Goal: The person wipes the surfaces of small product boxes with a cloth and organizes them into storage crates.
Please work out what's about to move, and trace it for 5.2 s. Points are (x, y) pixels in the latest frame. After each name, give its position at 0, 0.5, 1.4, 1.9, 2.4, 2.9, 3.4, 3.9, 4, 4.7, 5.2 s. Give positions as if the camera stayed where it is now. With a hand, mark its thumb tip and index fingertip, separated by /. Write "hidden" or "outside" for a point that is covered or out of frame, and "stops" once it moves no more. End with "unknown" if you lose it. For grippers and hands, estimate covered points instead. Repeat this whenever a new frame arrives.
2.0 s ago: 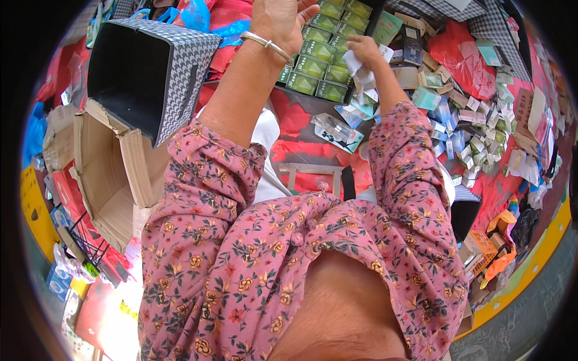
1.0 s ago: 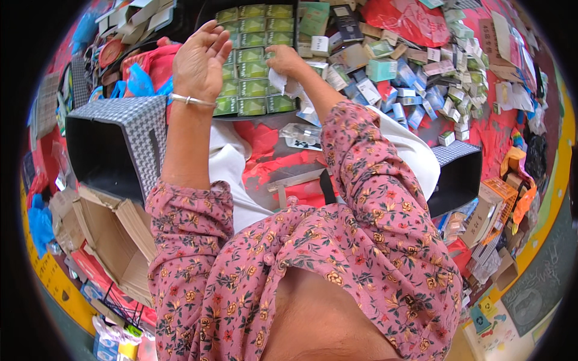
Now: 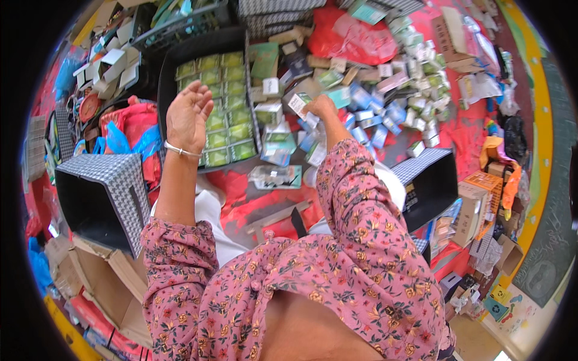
white wiping cloth: (312, 125) (275, 146) (304, 80) (259, 109) (265, 101) (291, 79) (289, 92) (277, 126) (272, 129) (249, 106) (268, 90)
green and white product box: (303, 97) (238, 96) (228, 103) (223, 108) (234, 89) (250, 129) (235, 119) (222, 100) (210, 106) (227, 129) (224, 121)
left hand: (198, 94)/(199, 83) (229, 81)/(248, 75) (215, 80)/(251, 80) (217, 88)/(242, 78) (252, 117)/(230, 67) (267, 148)/(264, 84) (260, 132)/(242, 78) (224, 90)/(201, 62) (199, 76)/(226, 67) (229, 90)/(252, 83) (249, 110)/(241, 79)
right hand: (304, 112)/(317, 105) (249, 104)/(272, 98) (328, 31)/(329, 35) (237, 71)/(249, 60) (265, 51)/(269, 50) (288, 43)/(297, 37) (286, 40)/(296, 37) (248, 78)/(247, 76) (247, 75)/(243, 77) (240, 60)/(244, 58) (267, 34)/(266, 39)

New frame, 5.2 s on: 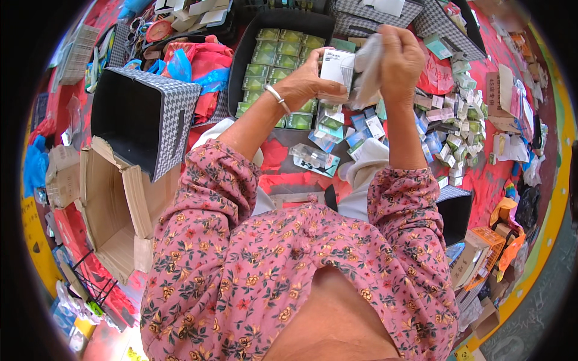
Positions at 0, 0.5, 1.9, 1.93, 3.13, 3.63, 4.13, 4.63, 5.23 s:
white wiping cloth: (367, 72) (381, 85) (347, 94) (346, 101) (345, 97) (344, 98) (331, 94) (335, 93) (363, 162)
green and white product box: (336, 75) (401, 41) (248, 48) (251, 57) (289, 84) (292, 84) (304, 82) (318, 80) (318, 80)
left hand: (343, 81)/(338, 55) (341, 93)/(337, 34) (307, 32)/(311, 27) (309, 35)/(309, 25) (250, 31)/(252, 27) (260, 32)/(263, 28) (271, 33)/(275, 29) (273, 36)/(277, 33) (273, 44)/(278, 40)
right hand: (385, 29)/(380, 32) (407, 40)/(397, 46) (344, 33)/(342, 33) (336, 39)/(336, 37) (320, 89)/(322, 87) (319, 90)/(319, 89) (303, 79)/(298, 70) (321, 72)/(319, 70) (385, 90)/(381, 84)

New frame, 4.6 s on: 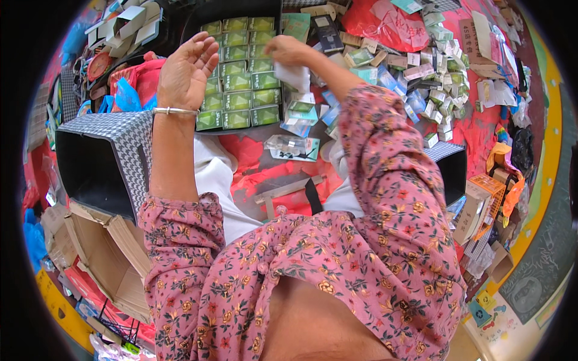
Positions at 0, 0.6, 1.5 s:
white wiping cloth: (293, 77) (342, 143) (342, 143)
green and white product box: (359, 58) (345, 56) (233, 56)
left hand: (199, 42)/(204, 35) (201, 51)/(207, 43) (210, 39)/(247, 29)
right hand: (273, 57)/(271, 54) (350, 57)/(345, 51) (271, 70)/(222, 55)

